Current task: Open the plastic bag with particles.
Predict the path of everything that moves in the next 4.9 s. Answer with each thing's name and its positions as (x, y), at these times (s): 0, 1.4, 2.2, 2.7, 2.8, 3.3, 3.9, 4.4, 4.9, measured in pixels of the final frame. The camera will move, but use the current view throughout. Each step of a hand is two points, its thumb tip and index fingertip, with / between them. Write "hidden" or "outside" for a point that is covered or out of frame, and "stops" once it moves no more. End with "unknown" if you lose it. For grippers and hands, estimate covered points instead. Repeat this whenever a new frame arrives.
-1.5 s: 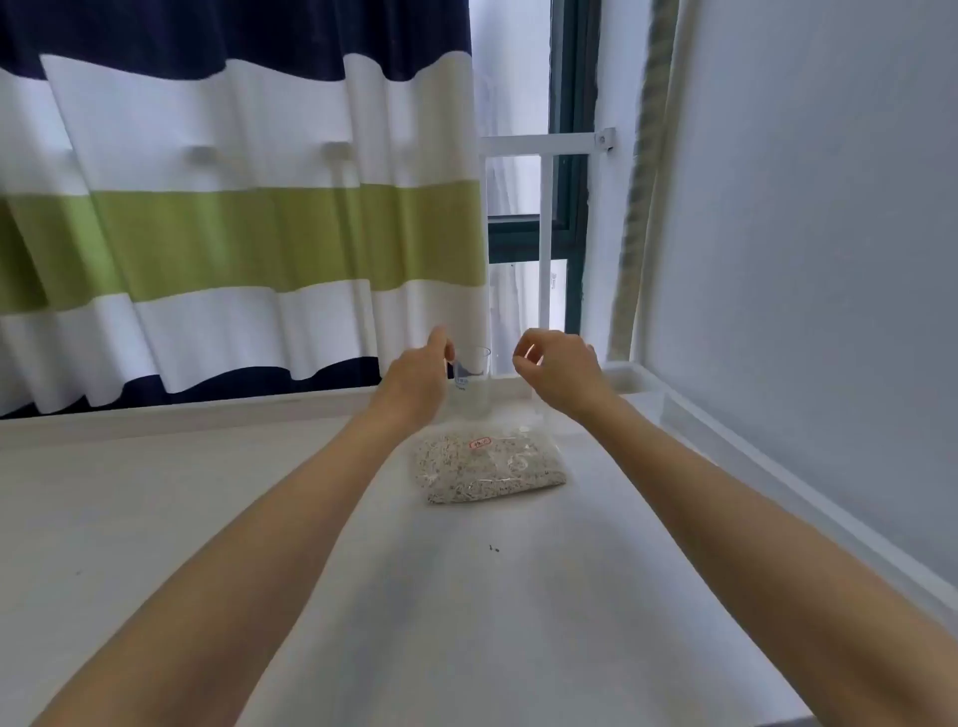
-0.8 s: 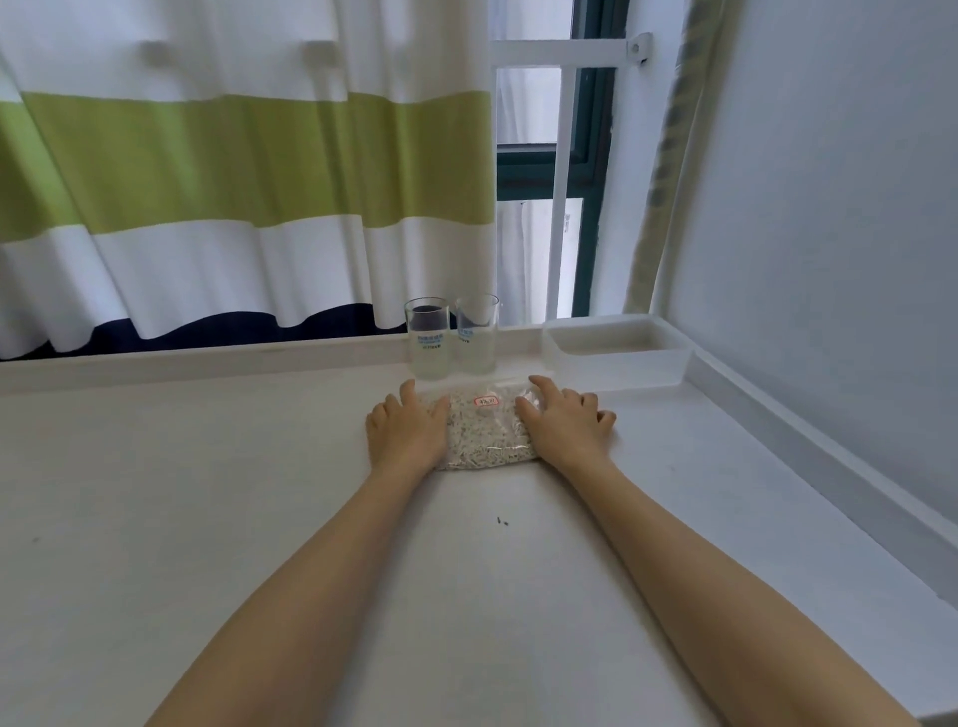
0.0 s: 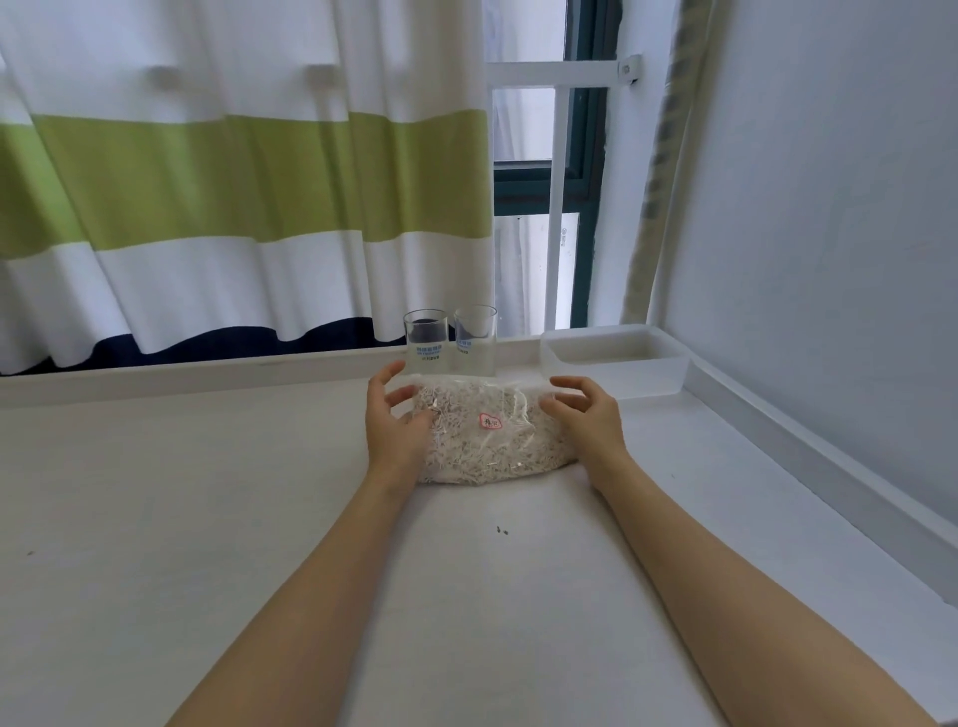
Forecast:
clear plastic bag of pellets: (488, 432) (515, 408) (513, 406) (516, 405) (517, 405) (515, 407) (495, 407) (496, 406) (526, 411)
left hand: (428, 410)/(404, 360) (461, 361)/(463, 348) (424, 362)/(431, 354) (425, 365)/(427, 355) (427, 370)/(428, 359) (421, 372)/(431, 370) (401, 372)/(405, 367) (399, 370)/(407, 372) (445, 374)/(448, 375)
right hand: (543, 398)/(548, 380) (585, 345)/(574, 358) (593, 350)/(591, 345) (600, 348)/(605, 350) (597, 350)/(597, 350) (609, 373)/(596, 362) (576, 405)/(574, 383) (586, 397)/(574, 372) (599, 362)/(596, 358)

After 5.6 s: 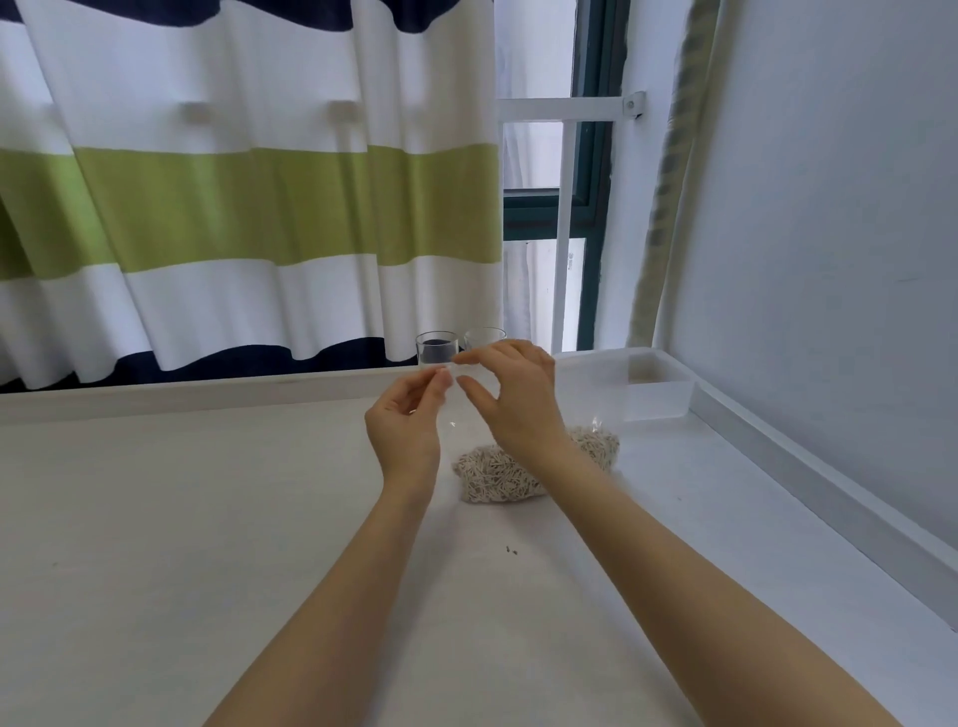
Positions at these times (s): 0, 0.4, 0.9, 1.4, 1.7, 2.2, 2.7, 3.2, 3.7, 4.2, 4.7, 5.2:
clear plastic bag of pellets: (569, 420) (518, 449) (522, 431) (524, 433) (526, 433) (528, 437) (538, 436) (552, 434) (601, 423) stops
glass cup with blue logo: (482, 337) (482, 337) (482, 337) (482, 337) (482, 337) (482, 337) (482, 337) (482, 337) (482, 337) (500, 344) (512, 349) (514, 406)
left hand: (444, 373)/(443, 369) (445, 371)/(447, 367) (423, 368)/(424, 369) (428, 366)/(427, 362) (444, 370)/(438, 368) (494, 391)/(464, 373) (537, 451)/(495, 402) (539, 502)/(520, 427) (524, 415)/(522, 401) (500, 360)/(517, 318) (491, 362)/(504, 332) (515, 399)/(514, 357)
right hand: (459, 367)/(454, 354) (459, 359)/(460, 357) (601, 342)/(601, 344) (605, 352)/(602, 356) (610, 353)/(608, 353) (594, 372)/(575, 380) (597, 402)/(585, 409) (614, 409)/(593, 420) (694, 411)/(667, 422) stops

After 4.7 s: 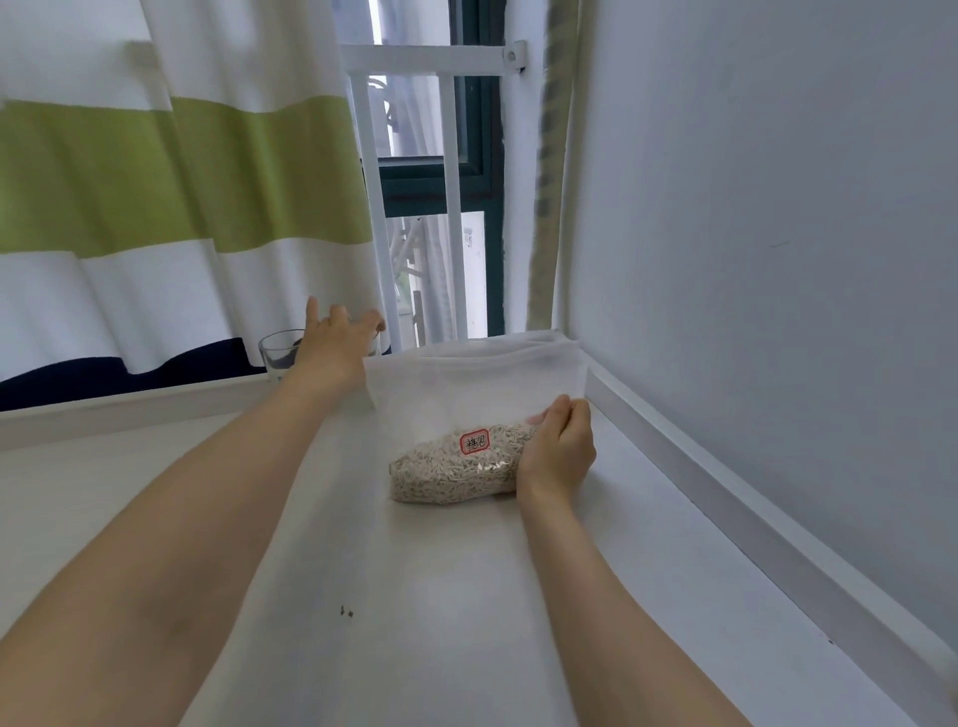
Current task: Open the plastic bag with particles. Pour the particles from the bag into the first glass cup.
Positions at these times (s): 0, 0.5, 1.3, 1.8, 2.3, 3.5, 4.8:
clear plastic bag of pellets: (473, 426) (473, 427) (470, 431) (473, 433) (489, 371) (491, 371) (462, 298)
glass cup with blue logo: (370, 348) (337, 429) (297, 484) stops
left hand: (362, 362)/(376, 325) (371, 410)/(372, 357) (402, 397)/(398, 311) (506, 383)/(486, 371) (509, 307)/(495, 300) (384, 367)/(387, 356) (362, 462)/(356, 383)
right hand: (570, 401)/(545, 420) (569, 403)/(543, 418) (552, 420)/(534, 418) (566, 426)/(573, 411) (514, 385)/(518, 406) (514, 377)/(480, 393) (465, 300)/(479, 299)

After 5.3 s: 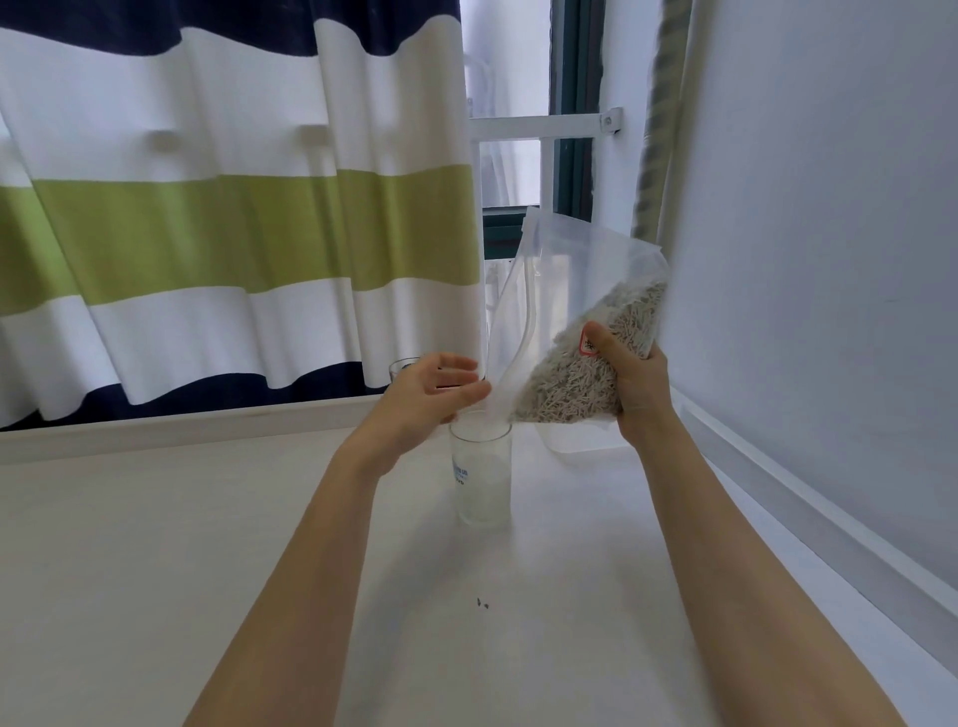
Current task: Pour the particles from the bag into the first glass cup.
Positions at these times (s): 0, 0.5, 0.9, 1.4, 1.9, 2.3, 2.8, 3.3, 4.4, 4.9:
left hand: (486, 385)/(480, 368) (465, 360)/(475, 354) (468, 348)/(492, 352) (462, 351)/(491, 367) (457, 343)/(493, 363) (454, 348)/(489, 369) (454, 350)/(489, 373) (452, 351)/(485, 370) (448, 324)/(465, 344) (426, 325)/(452, 343)
right hand: (583, 328)/(595, 320) (572, 330)/(589, 321) (582, 321)/(598, 310) (576, 329)/(588, 318) (577, 322)/(593, 312) (572, 325)/(585, 312) (568, 327)/(582, 315) (566, 329)/(580, 317) (563, 325)/(580, 308) (577, 319)/(593, 304)

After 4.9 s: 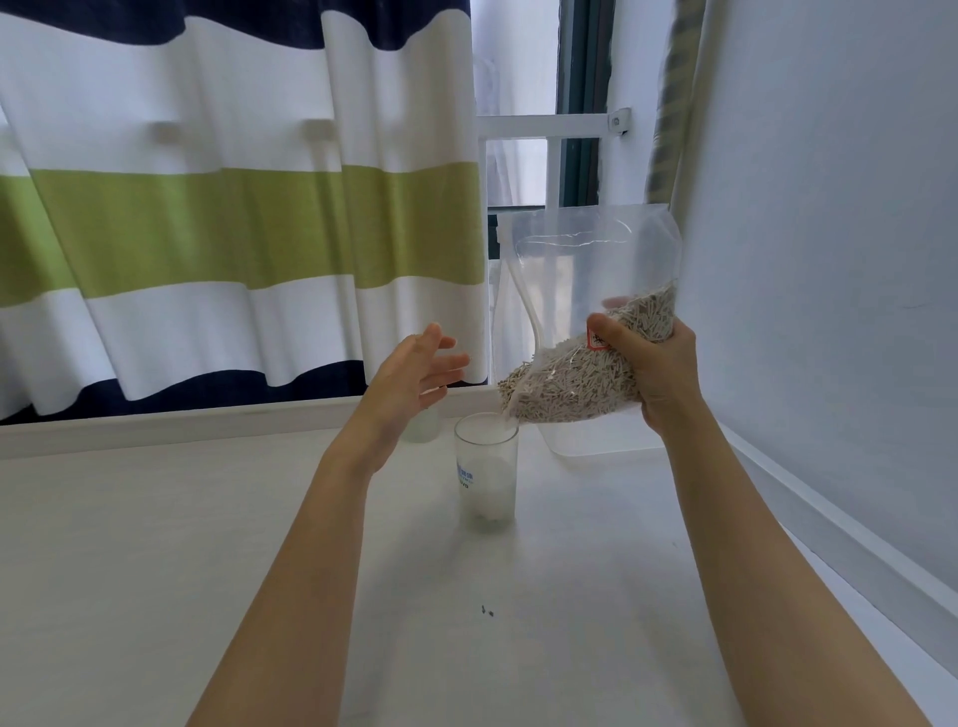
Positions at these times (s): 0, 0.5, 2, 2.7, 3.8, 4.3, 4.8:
clear plastic bag of pellets: (588, 321) (602, 315) (582, 314) (581, 313) (571, 308) (570, 305) (563, 305)
left hand: (434, 324)/(459, 343) (428, 332)/(452, 356) (437, 512)/(463, 462) (485, 515)/(489, 465) stops
right hand: (588, 321)/(604, 306) (605, 315)/(620, 300) (583, 319)/(603, 298) (585, 318)/(606, 298) (573, 312)/(601, 292) (573, 309)/(603, 287) (566, 312)/(594, 287)

